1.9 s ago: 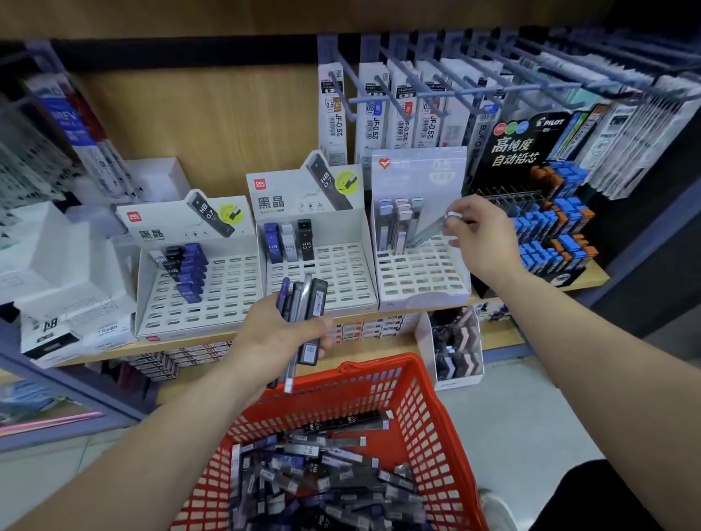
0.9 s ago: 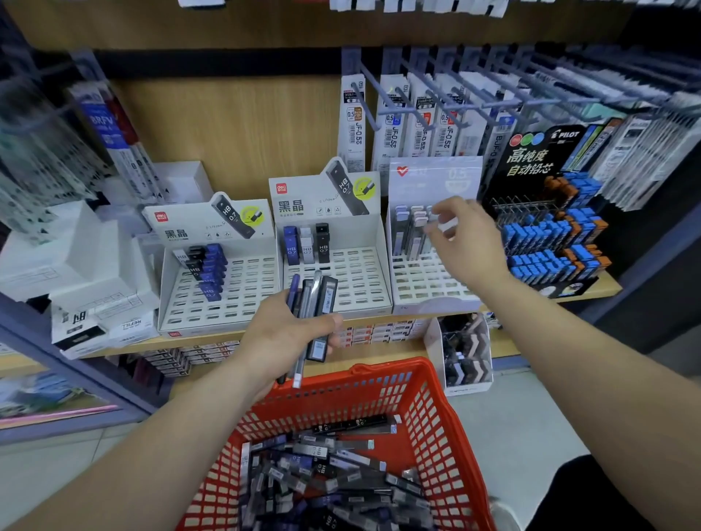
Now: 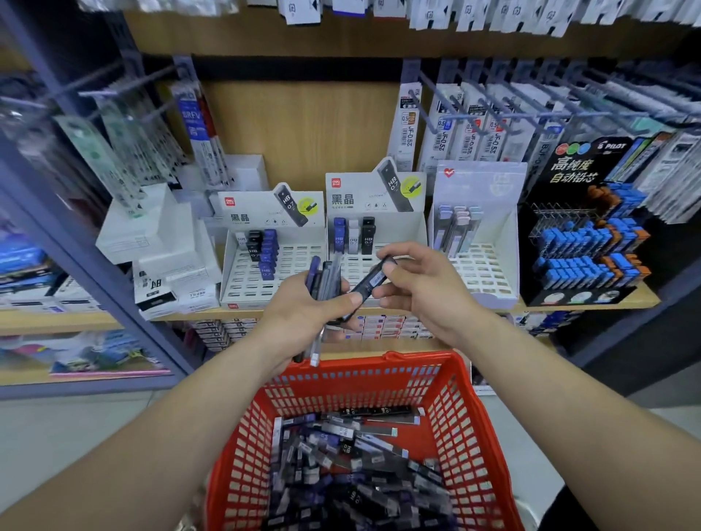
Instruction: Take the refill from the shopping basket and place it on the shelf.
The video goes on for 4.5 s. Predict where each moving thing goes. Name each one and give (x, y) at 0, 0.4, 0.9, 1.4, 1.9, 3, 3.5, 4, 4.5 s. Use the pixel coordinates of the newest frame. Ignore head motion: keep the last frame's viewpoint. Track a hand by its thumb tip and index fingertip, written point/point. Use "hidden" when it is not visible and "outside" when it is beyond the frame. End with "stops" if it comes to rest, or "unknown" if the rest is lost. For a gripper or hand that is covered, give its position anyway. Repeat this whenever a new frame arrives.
black HB refill case: (366, 287) (361, 285) (356, 313) (373, 266) (380, 243) (369, 247) stops
black HB refill case: hidden hidden hidden (283, 291) (302, 289) (343, 300) (347, 300) (333, 290) (247, 247)
blue HB refill case: (312, 275) (300, 268) (292, 268) (257, 280) (272, 277) (311, 285) (296, 287) (252, 289) (152, 287)
left hand: (361, 296)/(349, 291) (348, 289)/(335, 279) (339, 283)/(322, 272) (298, 299)/(285, 288) (315, 298)/(279, 277) (354, 314)/(340, 296) (342, 306)/(328, 298) (293, 298)/(280, 294) (192, 294)/(192, 293)
right hand: (383, 267)/(378, 261) (383, 281)/(385, 268) (352, 306)/(343, 272) (385, 251)/(391, 245) (394, 238)/(393, 231) (345, 285)/(345, 287) (366, 291)/(366, 290) (341, 280)/(340, 266) (254, 241)/(248, 235)

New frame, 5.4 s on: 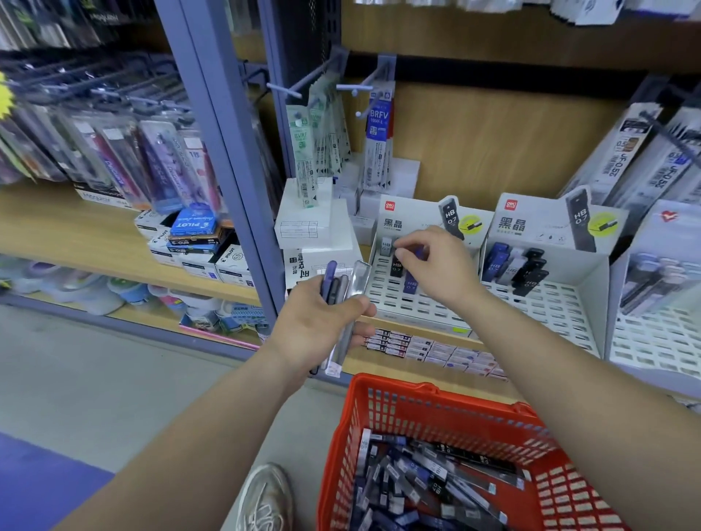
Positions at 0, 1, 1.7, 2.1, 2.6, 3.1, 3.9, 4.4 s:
pale pink-capped refill case: (345, 320) (530, 351) (677, 333) (700, 304) (683, 302) (663, 303) (668, 302) (668, 302)
clear white HB refill case: hidden hidden hidden (533, 367) (538, 360) (526, 357) (526, 326) (552, 294)
blue HB refill case: (328, 280) (470, 303) (543, 321) (539, 319) (537, 313) (520, 306) (497, 284) (477, 301)
left hand: (366, 294)/(361, 292) (504, 334)/(488, 325) (569, 343)/(564, 337) (569, 339)/(567, 339) (568, 327)/(572, 347) (557, 321)/(538, 334) (537, 291)/(521, 299) (501, 316)/(500, 318)
right hand: (401, 248)/(394, 246) (537, 358)/(537, 343) (672, 328)/(687, 276) outside outside (685, 285)/(680, 280) (531, 346)/(541, 327) (592, 297)/(597, 288)

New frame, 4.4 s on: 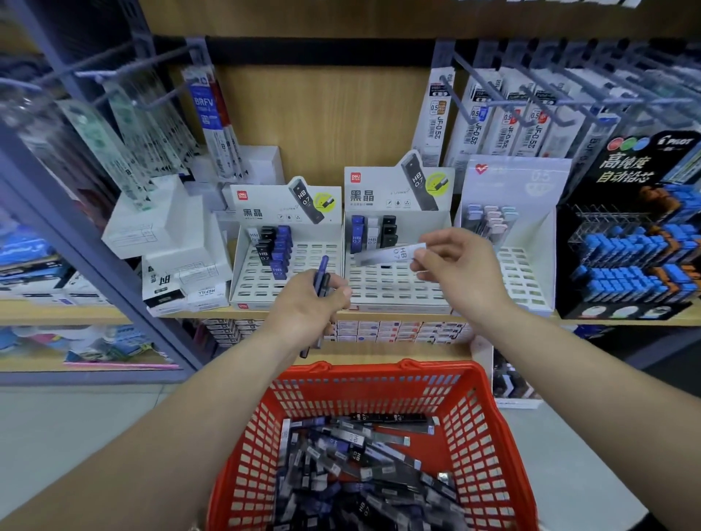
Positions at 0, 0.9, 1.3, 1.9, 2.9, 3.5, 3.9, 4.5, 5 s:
clear white HB refill case: (390, 255) (372, 245) stops
clear white HB refill case: hidden (293, 305) (314, 302) (353, 292) (410, 296) (388, 277) (276, 241) (249, 239) (251, 241)
black HB refill case: hidden hidden hidden hidden hidden hidden (232, 293) (161, 290) (163, 280)
blue HB refill case: (321, 275) (273, 260) (290, 253) (310, 265) (337, 280) (306, 285) (218, 293) (148, 295) (152, 287)
left hand: (345, 286)/(345, 287) (300, 257)/(304, 264) (317, 252)/(319, 258) (334, 270)/(337, 274) (350, 283)/(357, 287) (321, 288)/(318, 280) (237, 294)/(236, 295) (167, 297)/(165, 290) (174, 290)/(169, 282)
right hand: (419, 252)/(421, 243) (377, 233)/(373, 229) (333, 302)/(341, 306) (372, 294)/(361, 287) (399, 282)/(404, 272) (397, 261)/(403, 258) (291, 229)/(291, 223) (251, 233)/(249, 231) (228, 225)/(222, 232)

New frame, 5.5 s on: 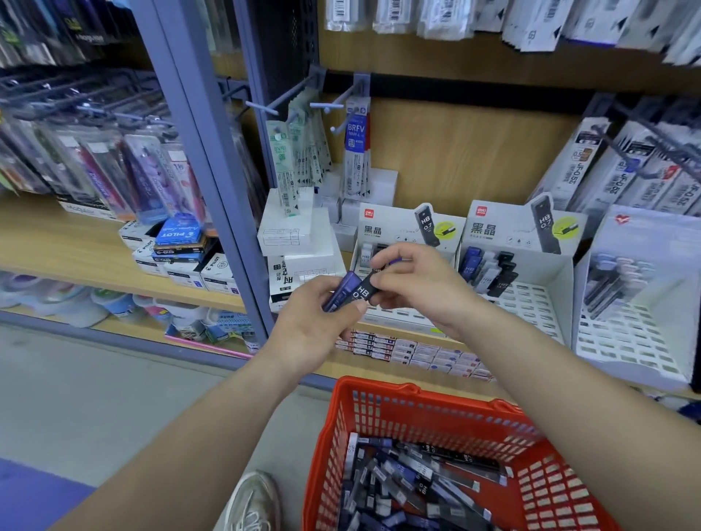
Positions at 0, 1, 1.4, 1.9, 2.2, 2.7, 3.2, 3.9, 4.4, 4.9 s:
black HB refill case: (369, 287) (522, 290) (507, 289) hidden hidden hidden (503, 291) (503, 291) (503, 291) hidden
blue HB refill case: (342, 292) (454, 308) (445, 310) (457, 304) (474, 302) (467, 307) (398, 289) (390, 291) (390, 291) hidden
left hand: (363, 297)/(360, 288) (466, 314)/(477, 315) (456, 317)/(465, 310) (456, 317)/(470, 305) (475, 310)/(474, 307) (473, 324)/(467, 308) (368, 334)/(363, 302) (371, 334)/(363, 301) (409, 485)/(402, 458) outside/(419, 502)
right hand: (371, 280)/(371, 272) (542, 286)/(544, 279) (523, 278)/(514, 271) (497, 286)/(491, 283) (490, 295)/(490, 288) (488, 301)/(492, 290) (414, 283)/(410, 277) (399, 293)/(395, 279) (476, 476)/(477, 452) outside/(463, 497)

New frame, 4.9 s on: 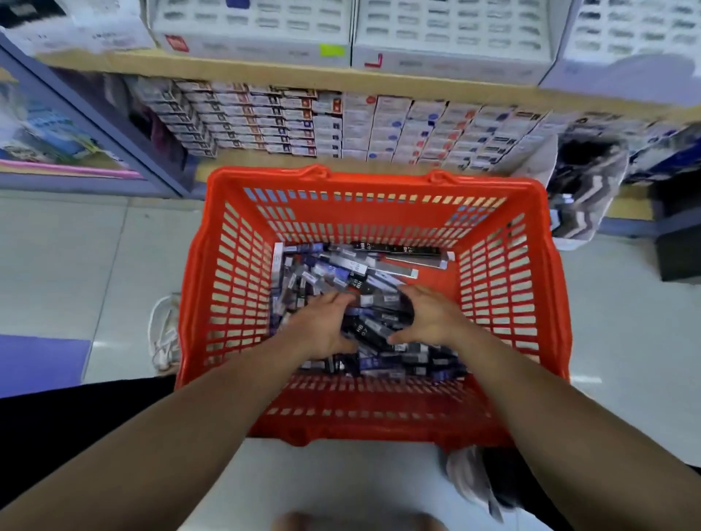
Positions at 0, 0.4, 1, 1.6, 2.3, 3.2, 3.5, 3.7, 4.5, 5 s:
bunch of assorted refill cases: hidden hidden (347, 320) (341, 274) (355, 284) (352, 280) (355, 284) (363, 291) (366, 304) (363, 302)
long translucent grey refill case: hidden hidden hidden (395, 257) (388, 266) (392, 287) (394, 290) (395, 290) (386, 300) (392, 281)
left hand: (361, 350)/(352, 295) (357, 343)/(353, 299) (357, 346)/(351, 309) (347, 286)/(325, 272) (352, 278)/(349, 283) (363, 287)/(337, 272) (372, 297)/(348, 280) (385, 298)/(343, 276) (383, 306)/(367, 284) (374, 315)/(376, 288)
right hand: (385, 343)/(399, 283) (372, 343)/(385, 295) (382, 327)/(387, 300) (373, 282)/(381, 278) (367, 295)/(374, 283) (372, 291)/(375, 280) (376, 292)/(376, 283) (377, 296)/(378, 287) (382, 295)/(379, 285) (379, 262)/(375, 274)

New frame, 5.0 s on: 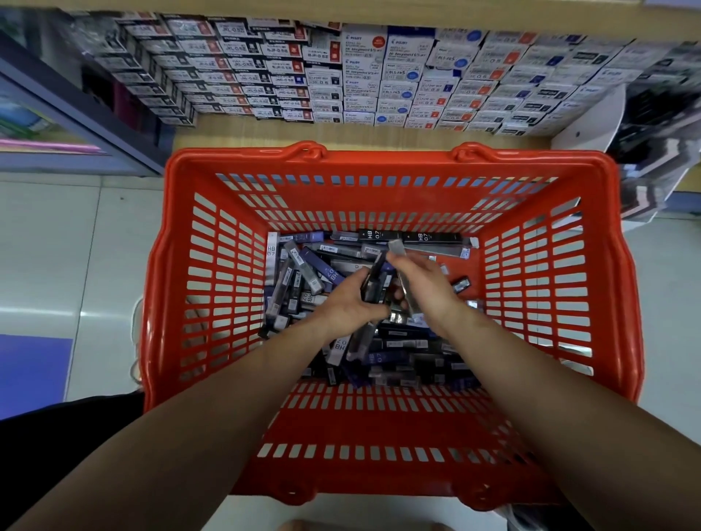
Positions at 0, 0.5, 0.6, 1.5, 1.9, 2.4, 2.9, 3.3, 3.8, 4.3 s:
bunch of assorted refill cases: (370, 298) (379, 291) (379, 291) (362, 293) (340, 285) (342, 267) (369, 293) (391, 263) hidden hidden
long translucent grey refill case: (404, 276) (415, 263) (416, 263) (403, 259) (406, 269) (382, 300) (454, 270) (574, 195) hidden hidden
left hand: (383, 313)/(385, 282) (390, 320)/(383, 282) (388, 319)/(380, 277) (391, 294)/(369, 267) (369, 263)/(357, 270) (357, 226)/(346, 235) (403, 297)/(379, 275) (443, 286)/(434, 248) unknown
right hand: (389, 253)/(384, 266) (389, 265)/(393, 270) (391, 265)/(395, 271) (381, 274)/(388, 275) (392, 275)/(390, 282) (346, 338)/(364, 327) (411, 297)/(414, 297) (477, 189)/(470, 249) unknown

